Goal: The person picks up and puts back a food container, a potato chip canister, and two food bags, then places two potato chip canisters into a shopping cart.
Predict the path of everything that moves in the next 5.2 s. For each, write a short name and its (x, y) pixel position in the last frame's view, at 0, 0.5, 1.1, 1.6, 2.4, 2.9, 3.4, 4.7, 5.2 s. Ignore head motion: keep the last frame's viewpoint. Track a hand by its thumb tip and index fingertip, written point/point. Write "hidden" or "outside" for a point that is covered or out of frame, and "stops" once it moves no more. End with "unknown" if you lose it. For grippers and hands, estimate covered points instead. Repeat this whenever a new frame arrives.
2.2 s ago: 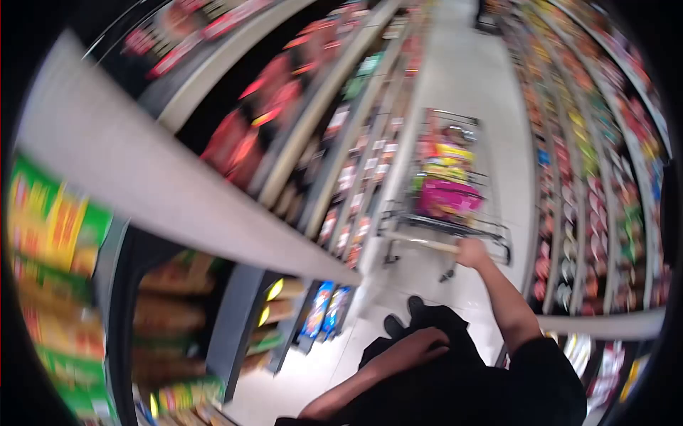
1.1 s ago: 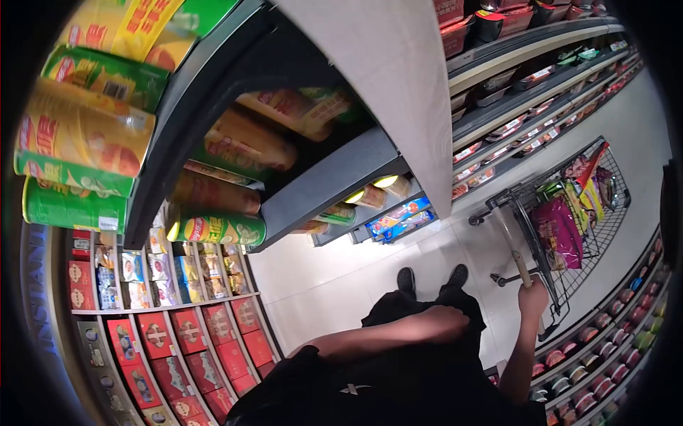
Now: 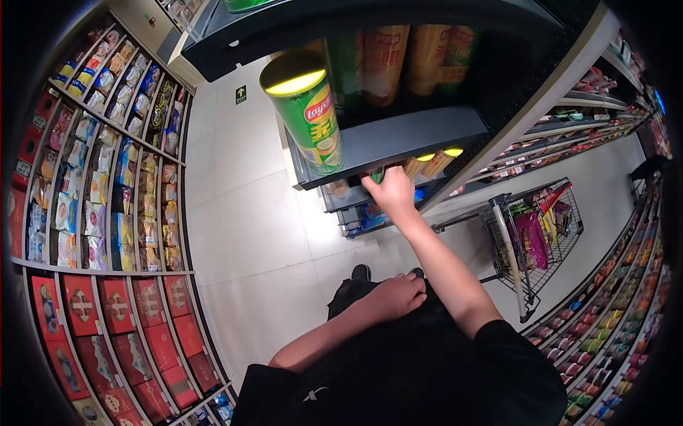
green and yellow chip canister twin pack: (376, 176) (395, 198) (390, 197) (380, 176) stops
green and yellow chip canister twin pack: (418, 165) (418, 165) (418, 165) (418, 165) (418, 165) (420, 175) (495, 266) (546, 283) (583, 268)
left hand: (423, 298)/(419, 294) (425, 305)/(421, 301) (434, 300)/(438, 293) (429, 295)/(428, 290) (426, 303)/(424, 300) (434, 303)/(431, 299) (462, 289)/(452, 286) (503, 275)/(499, 277) (496, 293)/(495, 290)
right hand: (366, 177)/(382, 168) (395, 223)/(411, 201) (400, 226)/(417, 201) (376, 183)/(390, 175) (419, 182)/(434, 171) (416, 187)/(438, 173) (509, 270)/(514, 261) (557, 292)/(559, 292) (580, 269)/(586, 281)

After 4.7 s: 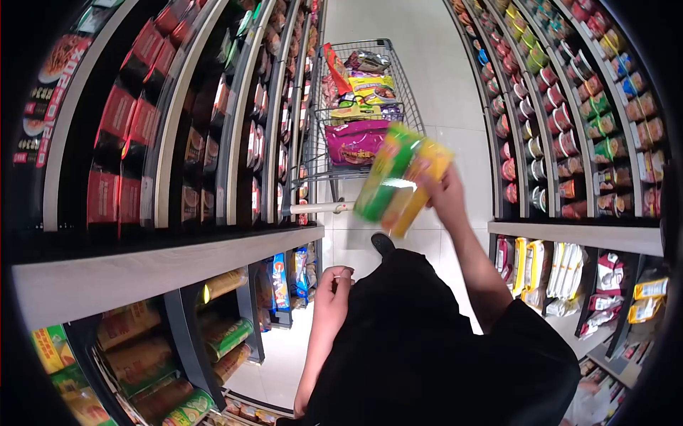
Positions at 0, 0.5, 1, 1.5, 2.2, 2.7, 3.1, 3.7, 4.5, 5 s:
green and yellow chip canister twin pack: (402, 181) (419, 83) (395, 90) hidden hidden hidden hidden hidden hidden hidden
left hand: (347, 274)/(350, 274) (364, 290)/(364, 283) (369, 293)/(366, 283) (362, 296)/(358, 288) (343, 322)/(340, 311) (326, 341)/(323, 331) (324, 344)/(322, 333) (322, 355)/(319, 343) (360, 362)/(363, 352) (358, 361)/(363, 351)
right hand: (420, 175)/(428, 159) (416, 94)/(441, 85) (394, 99)/(408, 87) (405, 97)/(410, 98) (250, 339)/(231, 324) (226, 355)/(218, 337) (224, 353)/(215, 341) (227, 351)/(219, 340) (356, 261)/(361, 239) (381, 218)/(385, 196)

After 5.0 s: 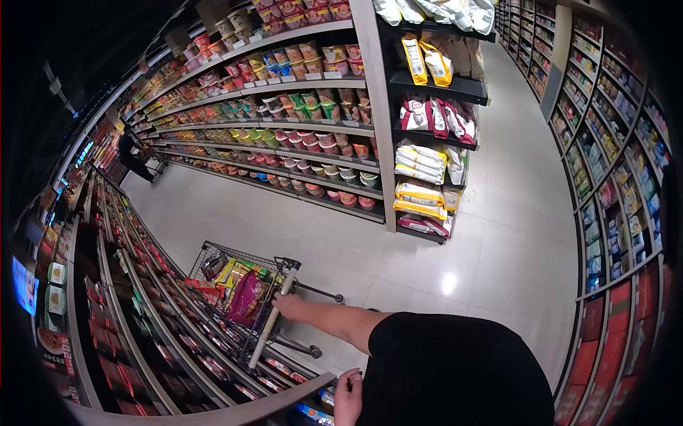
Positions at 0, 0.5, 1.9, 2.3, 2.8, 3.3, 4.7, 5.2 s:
metal shopping cart: (248, 293) (253, 301) (285, 319) (271, 319) (269, 330) (249, 354) (256, 365) (251, 331)
green and yellow chip canister twin pack: hidden hidden (294, 290) (294, 290) (249, 280) (260, 415) outside outside
yellow food bag with a noodle picture: (232, 273) (232, 273) (269, 294) (272, 290) (258, 286) stops
left hand: (358, 377)/(359, 370) (350, 377)/(349, 372) (344, 371)/(340, 385) (336, 367)/(333, 384) (331, 369)/(323, 381) (310, 411)/(313, 400) outside (304, 389)/(311, 394)
right hand: (288, 313)/(275, 303) (303, 322)/(286, 312) (269, 291)/(261, 284) (274, 297)/(264, 287) (247, 284)/(239, 281) (279, 413)/(263, 424) outside (302, 354)/(300, 349)

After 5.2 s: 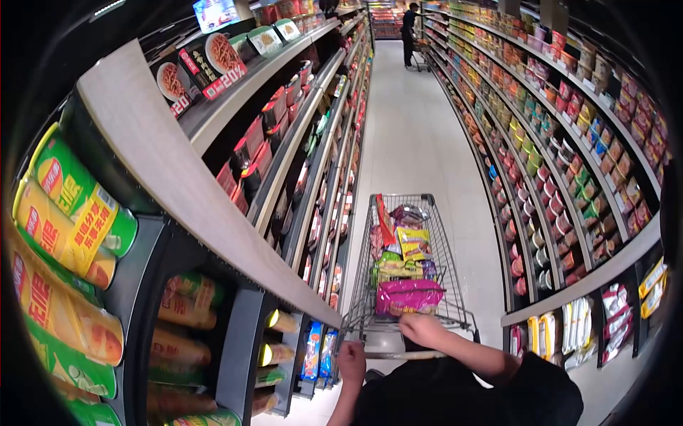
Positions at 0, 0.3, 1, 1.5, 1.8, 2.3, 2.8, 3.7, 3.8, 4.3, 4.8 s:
metal shopping cart: (409, 279) (410, 266) (421, 244) (431, 234) (428, 222) (409, 196) (394, 169) (401, 136) (400, 132) (396, 119) (392, 109)
left hand: (359, 343)/(356, 350) (391, 334)/(383, 338) (388, 331)/(385, 341) (390, 305)/(385, 314) (389, 294)/(385, 303) (378, 256)/(374, 263) (372, 219)/(368, 225) (379, 180)/(376, 186) (378, 176)/(375, 182) (375, 155)/(372, 161) (377, 138)/(375, 142)
right hand: (400, 330)/(403, 325) (451, 324)/(455, 324) (460, 302)/(463, 304) (469, 289)/(473, 291) (468, 276)/(471, 279) (450, 251)/(457, 256) (436, 220)/(442, 224) (433, 178)/(439, 183) (432, 175)/(437, 179) (426, 156)/(431, 161) (425, 141)/(429, 146)

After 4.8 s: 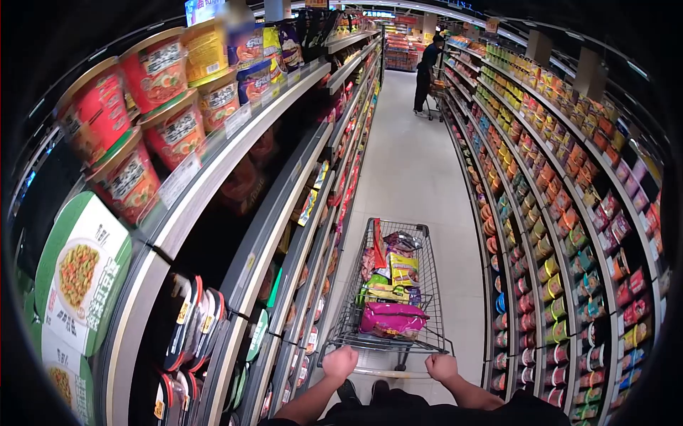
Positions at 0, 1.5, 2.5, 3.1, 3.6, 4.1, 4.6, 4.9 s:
metal shopping cart: (393, 301) (395, 234) (399, 211) (393, 210) (402, 200) (401, 191) stops
yellow food bag with a white back label: hidden (307, 207) (307, 207) (307, 207) (307, 207) (307, 207) (305, 214) (315, 190)
left hand: (354, 352)/(348, 356) (370, 228)/(366, 234) (383, 193)/(380, 197) (380, 187)/(377, 191) (361, 182)/(361, 184) (296, 220)/(290, 230) (293, 224)/(289, 230) (311, 192)/(307, 195)
right hand: (429, 359)/(432, 364) (431, 239)/(434, 245) (434, 202)/(437, 206) (430, 193)/(433, 199) (421, 192)/(427, 198) (385, 189)/(391, 191) (388, 189)/(394, 192) (390, 192)/(395, 196)

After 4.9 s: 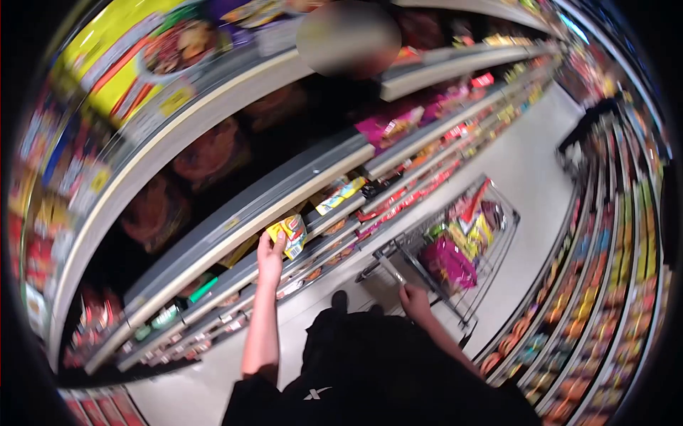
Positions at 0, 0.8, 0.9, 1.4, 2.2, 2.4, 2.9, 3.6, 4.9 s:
metal shopping cart: (454, 252) (379, 250) stops
yellow food bag with a white back label: (287, 234) (442, 256) (446, 266) (480, 260) (489, 278) (481, 286) (449, 314) (336, 353) (389, 277)
left hand: (280, 233)/(280, 228) (415, 314)/(430, 298) (437, 334)/(459, 315) (445, 346)/(464, 339) (446, 356)/(464, 350) (436, 355)/(451, 348) (380, 394)/(401, 386) outside/(283, 417) (343, 363)/(352, 341)
right hand: (400, 289)/(404, 295) (446, 285)/(431, 273) (444, 288)/(426, 281) (444, 280)/(425, 274) (463, 301)/(453, 308) (458, 309)/(447, 322) (419, 337)/(405, 349) (297, 372)/(286, 381) (375, 302)/(358, 306)

